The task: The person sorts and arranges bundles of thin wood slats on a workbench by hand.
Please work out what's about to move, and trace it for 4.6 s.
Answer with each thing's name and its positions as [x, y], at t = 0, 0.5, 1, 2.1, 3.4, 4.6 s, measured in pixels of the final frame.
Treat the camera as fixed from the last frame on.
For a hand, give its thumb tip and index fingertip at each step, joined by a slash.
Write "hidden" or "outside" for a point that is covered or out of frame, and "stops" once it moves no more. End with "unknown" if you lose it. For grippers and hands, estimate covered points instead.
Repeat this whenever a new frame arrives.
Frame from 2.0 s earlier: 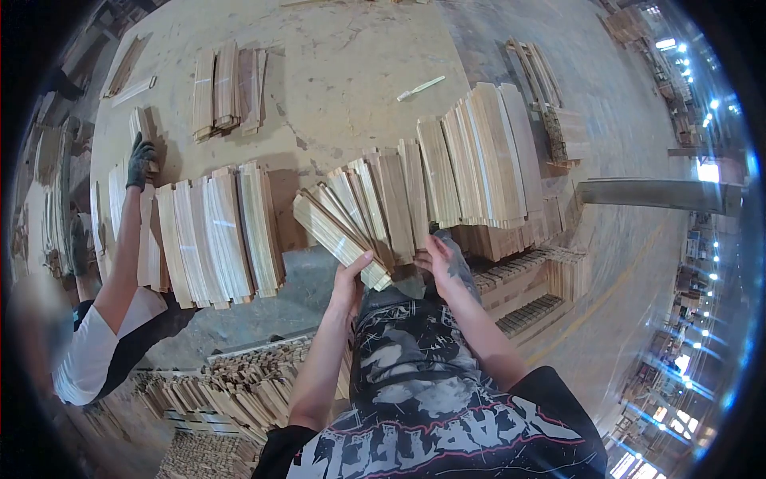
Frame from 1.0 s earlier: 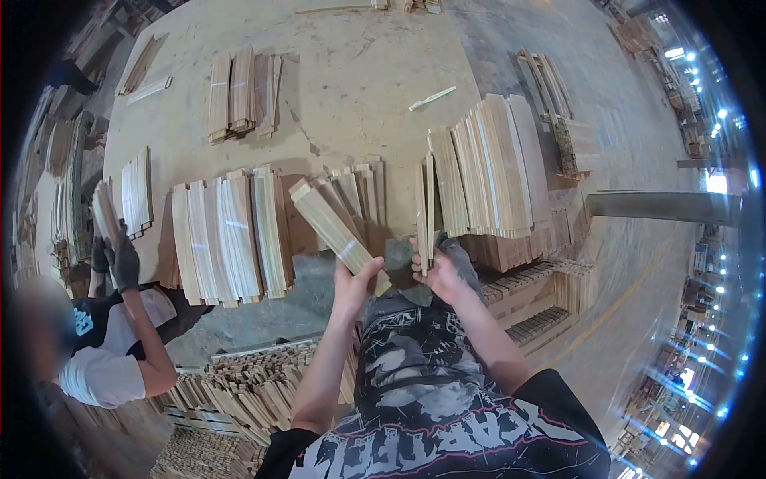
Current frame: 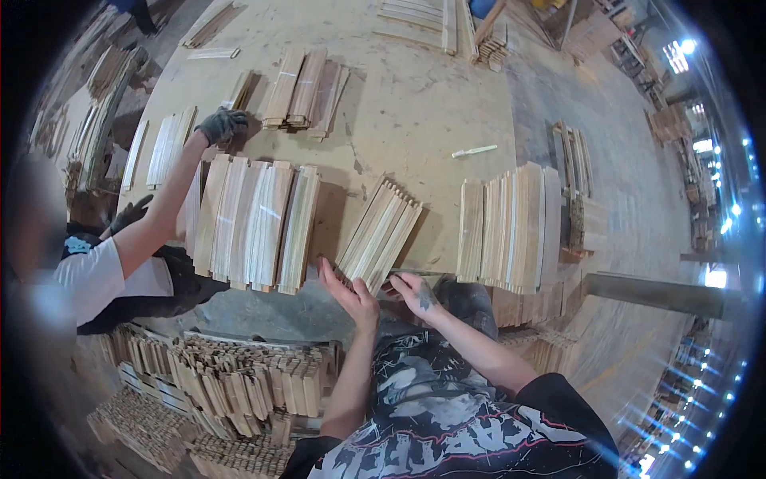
thick bundle of pale wood slats: [381, 235] [388, 224] [392, 242] [312, 236] stops
bundle of tan and brown slats: hidden hidden hidden hidden [477, 218] [392, 249]
left hand: [358, 276]/[326, 261] [396, 283]/[338, 256] [398, 295]/[355, 270] [383, 301]/[384, 297] [452, 229]/[454, 234] [353, 268]/[364, 269]
right hand: [393, 278]/[387, 281] [415, 266]/[407, 260] [426, 238]/[389, 240] [395, 261]/[382, 260] [470, 287]/[471, 274] [401, 268]/[393, 267]

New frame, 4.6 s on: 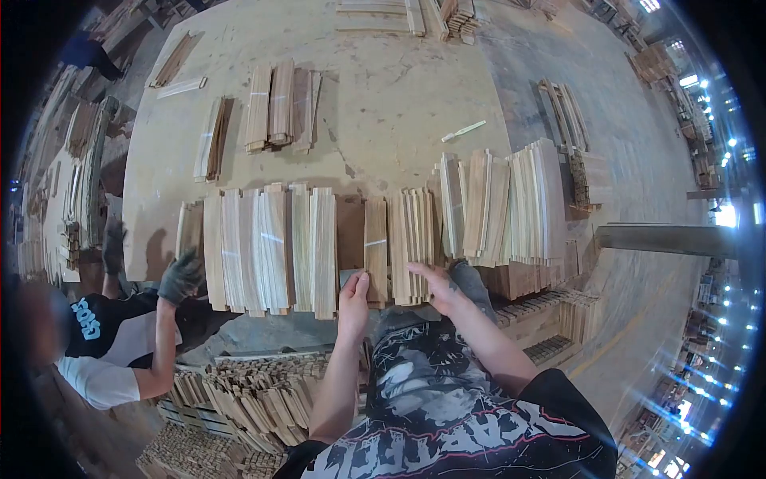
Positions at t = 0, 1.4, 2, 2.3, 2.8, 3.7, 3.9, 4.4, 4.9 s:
bundle of tan and brown slats: [399, 248] [400, 258] [402, 258] [402, 257] [396, 253] [356, 244] [353, 243] [347, 246] [347, 246]
left hand: [363, 274]/[375, 272] [378, 288]/[391, 284] [393, 288]/[394, 282] [408, 293]/[398, 279] [410, 295]/[397, 278] [342, 306]/[361, 297] [358, 307]/[369, 306] [416, 289]/[413, 282] [441, 257]/[440, 267]
right hand: [410, 266]/[403, 265] [423, 270]/[405, 279] [422, 282]/[415, 281] [424, 274]/[421, 282] [416, 267]/[408, 271] [351, 247]/[376, 218] [346, 255]/[365, 227] [418, 265]/[413, 245] [473, 269]/[468, 264]

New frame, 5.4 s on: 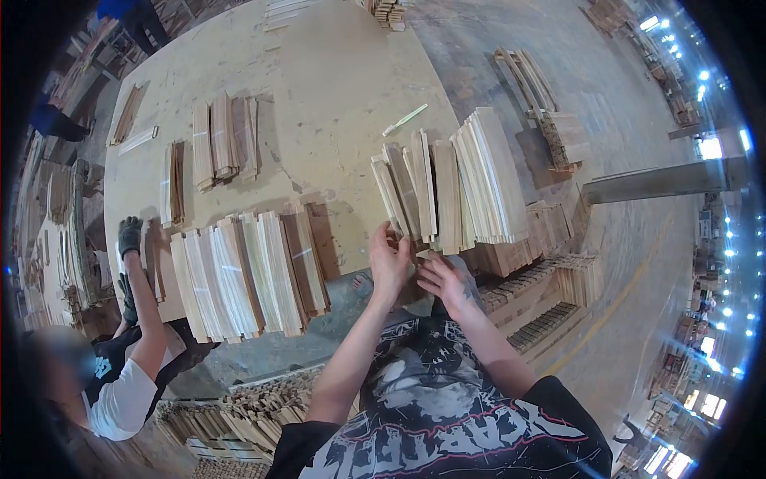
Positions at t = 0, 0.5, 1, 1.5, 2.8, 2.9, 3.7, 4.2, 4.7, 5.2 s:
small bundle of taped wood slats: [394, 200] [393, 200] [390, 203] [390, 202] [389, 215] [384, 231] [298, 253] [301, 259] stops
bundle of olive-tan wood slats: hidden hidden hidden hidden [428, 188] [428, 188] [428, 188] [428, 188] [410, 188] [403, 203]
left hand: [402, 237]/[390, 227] [390, 228]/[376, 221] [390, 234]/[372, 224] [387, 240]/[370, 227] [399, 251]/[376, 234] [390, 269]/[371, 254] [291, 311]/[281, 301] [427, 241]/[394, 218] [419, 214]/[415, 212] [410, 232]/[404, 230]
right hand: [436, 262]/[430, 255] [413, 264]/[414, 251] [410, 267]/[427, 242] [401, 270]/[408, 246] [413, 271]/[401, 271] [406, 268]/[395, 269] [304, 285]/[305, 259] [418, 278]/[412, 269] [460, 261]/[444, 258] [441, 251]/[426, 256]

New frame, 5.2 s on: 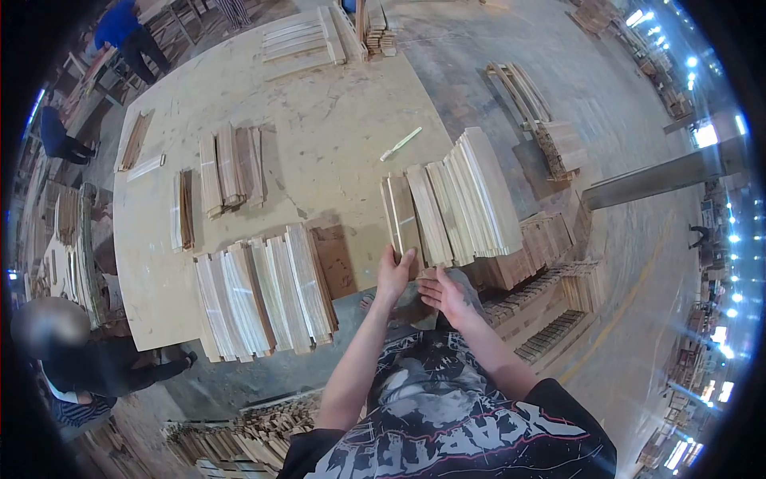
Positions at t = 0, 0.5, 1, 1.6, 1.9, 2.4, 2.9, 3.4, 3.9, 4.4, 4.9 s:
bundle of olive-tan wood slats: [403, 224] [403, 222] [402, 220] [372, 239] [371, 233] [374, 245] [346, 260] [346, 272] [341, 275] [311, 268] [316, 281]
left hand: [410, 251]/[405, 249] [405, 245]/[402, 249] [415, 246]/[407, 241] [380, 269]/[375, 267] [384, 269]/[372, 270] [385, 294]/[365, 281] [308, 313]/[272, 296] [278, 315]/[254, 307] [288, 317]/[274, 307] [323, 313]/[297, 296] [283, 319]/[256, 314]
right hand: [441, 268]/[427, 273] [429, 269]/[425, 274] [432, 273]/[440, 249] [396, 291]/[407, 257] [395, 284]/[396, 263] [382, 265]/[367, 266] [344, 278]/[334, 279] [345, 285]/[338, 282] [336, 294]/[333, 288] [327, 298]/[319, 284] [326, 298]/[322, 280]

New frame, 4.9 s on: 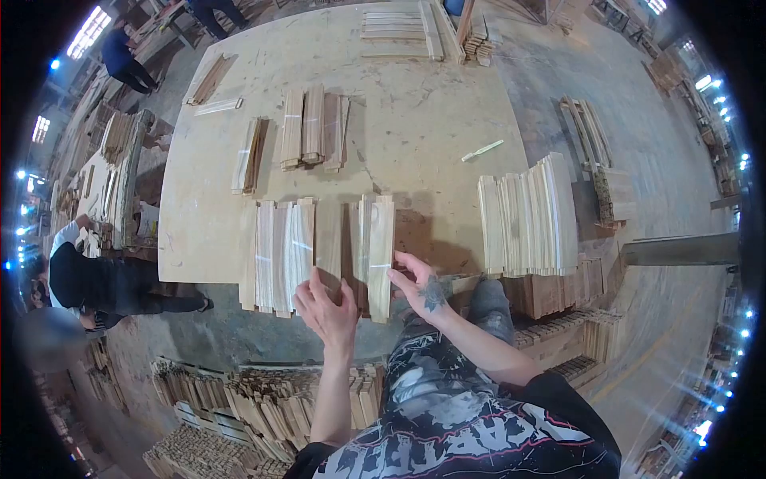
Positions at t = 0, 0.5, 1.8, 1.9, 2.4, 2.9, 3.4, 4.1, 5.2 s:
bundle of olive-tan wood slats: [381, 255] [371, 256] [414, 257] [410, 255] [367, 258] stops
bundle of cream wood slats: [497, 225] [497, 225] [497, 225] [497, 225] [497, 225] [497, 225] [498, 222] [490, 268] [489, 271]
left hand: [341, 283]/[316, 270] [334, 285]/[306, 276] [376, 277]/[354, 255] [364, 275]/[349, 258] [349, 288]/[346, 279] [458, 275]/[456, 270] [489, 260]/[485, 260] [484, 296]/[468, 267] [425, 273]/[419, 256]
right hand: [391, 273]/[390, 255] [385, 269]/[388, 250] [418, 263]/[413, 258] [415, 264]/[411, 258] [375, 273]/[386, 240] [494, 288]/[494, 284] [518, 270]/[515, 271] [489, 309]/[481, 298] [483, 282]/[471, 271]

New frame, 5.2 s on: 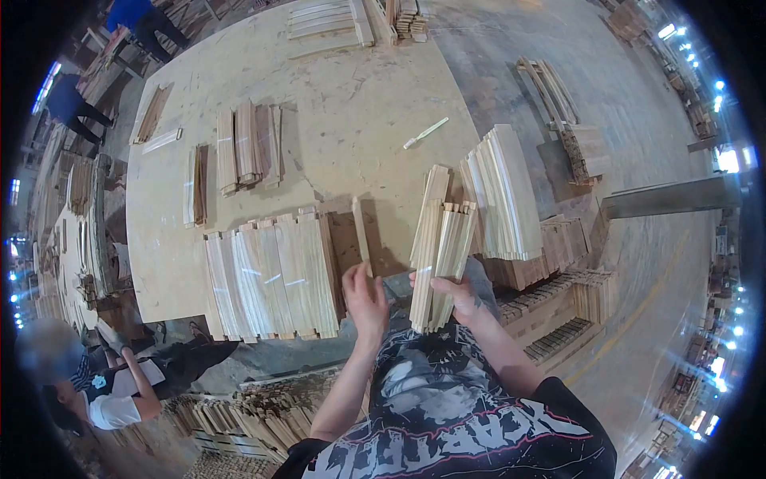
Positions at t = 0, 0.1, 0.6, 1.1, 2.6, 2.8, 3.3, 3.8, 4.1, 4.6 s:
thin pale wood slat: [361, 235] [372, 232] [349, 245] [346, 252] stops
slim taped pack of pale slats: hidden hidden hidden hidden [388, 262] [385, 258] [383, 233] stops
slim taped pack of pale slats: hidden hidden hidden hidden [412, 263] [409, 260] [433, 257] [414, 238] [327, 163] [235, 134]
left hand: [375, 279]/[366, 263] [385, 280]/[379, 265] [376, 272]/[375, 257] [422, 289]/[405, 269] [382, 277]/[385, 267] [383, 273]/[383, 263] [374, 253]/[375, 250] [420, 279]/[396, 256] [335, 190]/[317, 179] [248, 141]/[227, 141]
right hand: [435, 281]/[422, 269] [437, 279]/[424, 268] [437, 282]/[425, 269] [432, 285]/[424, 269] [435, 283]/[425, 264] [434, 282]/[425, 260] [443, 273]/[430, 251] [437, 275]/[430, 258] [433, 278]/[422, 250] [443, 285]/[431, 259]

